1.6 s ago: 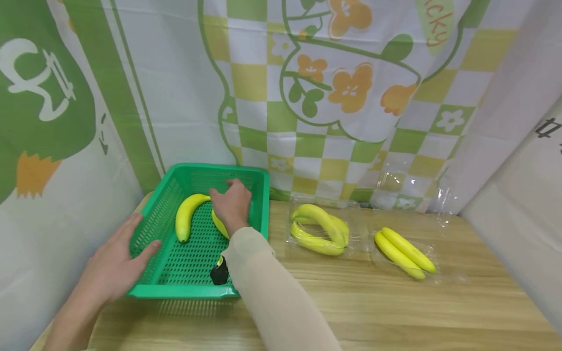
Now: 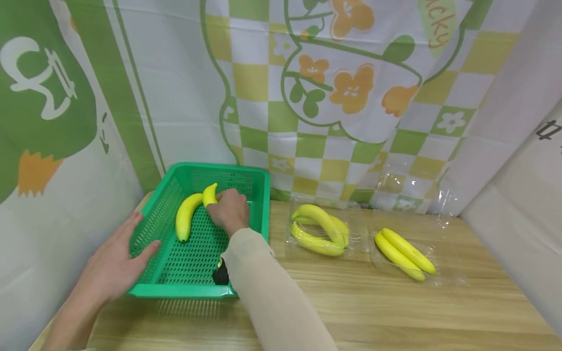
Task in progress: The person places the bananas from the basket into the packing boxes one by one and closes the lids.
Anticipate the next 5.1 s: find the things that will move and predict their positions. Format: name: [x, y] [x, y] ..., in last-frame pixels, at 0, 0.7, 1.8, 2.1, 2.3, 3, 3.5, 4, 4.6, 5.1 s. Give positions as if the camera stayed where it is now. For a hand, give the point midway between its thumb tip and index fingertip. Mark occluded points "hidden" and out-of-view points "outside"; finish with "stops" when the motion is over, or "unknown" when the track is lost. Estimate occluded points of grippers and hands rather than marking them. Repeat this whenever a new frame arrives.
yellow banana: [213, 203] [211, 185] [212, 179] [212, 179] [212, 179] [212, 178] [211, 178] [208, 177] [211, 173] [228, 164]
right hand: [207, 205] [205, 176] [200, 172] [200, 172] [200, 171] [201, 171] [201, 171] [198, 171] [201, 166] [217, 157]

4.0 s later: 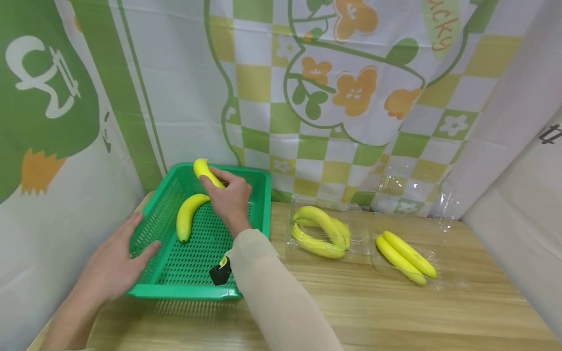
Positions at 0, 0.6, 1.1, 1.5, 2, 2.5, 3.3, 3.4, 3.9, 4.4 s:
yellow banana: [210, 177] [213, 174] [230, 164] [246, 163] [279, 173] [315, 190] [368, 210] [375, 212] [400, 214] [405, 217]
right hand: [200, 171] [203, 166] [219, 158] [236, 159] [266, 168] [302, 183] [354, 202] [362, 204] [387, 207] [394, 209]

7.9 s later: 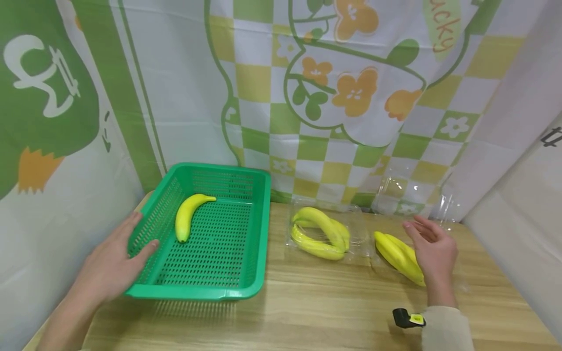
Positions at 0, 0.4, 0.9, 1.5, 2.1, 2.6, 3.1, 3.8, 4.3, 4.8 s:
right hand: [398, 217] [395, 216] [385, 215] [347, 204] [306, 184] [277, 173] [257, 164] [237, 161] [216, 163] [192, 174]

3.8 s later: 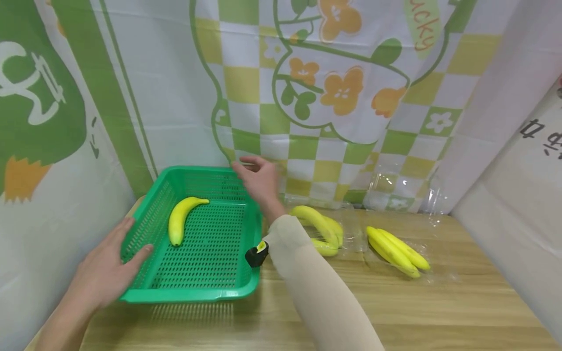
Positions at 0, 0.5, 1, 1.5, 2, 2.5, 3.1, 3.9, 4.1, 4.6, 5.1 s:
yellow banana: [179, 214] [179, 214] [179, 214] [179, 214] [180, 211] [184, 213] [198, 211] [192, 192] [192, 184] stops
right hand: [229, 162] [207, 165] [184, 177] [169, 202] [160, 227] [167, 231] [184, 228] [184, 188] [181, 181] stops

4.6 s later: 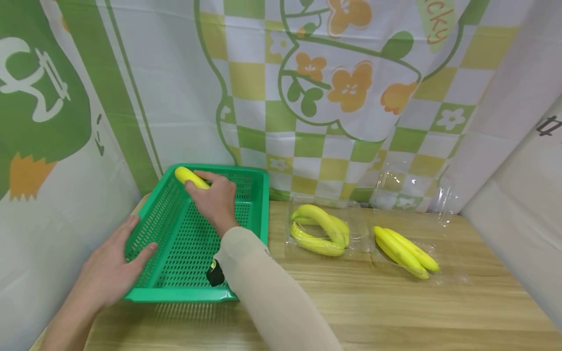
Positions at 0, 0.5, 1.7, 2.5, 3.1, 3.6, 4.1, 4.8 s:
yellow banana: [195, 180] [196, 180] [195, 180] [203, 172] [233, 160] [276, 163] [313, 176] [363, 199]
right hand: [185, 176] [185, 176] [185, 175] [192, 165] [222, 154] [266, 157] [301, 170] [350, 192]

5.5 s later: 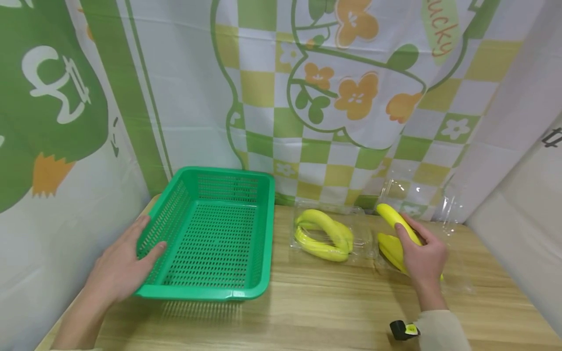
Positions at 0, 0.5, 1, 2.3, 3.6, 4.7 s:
yellow banana: [400, 224] [404, 233] [403, 236] [412, 244] [421, 249] [421, 249]
right hand: [389, 218] [391, 226] [391, 231] [387, 234] [436, 211] [458, 200]

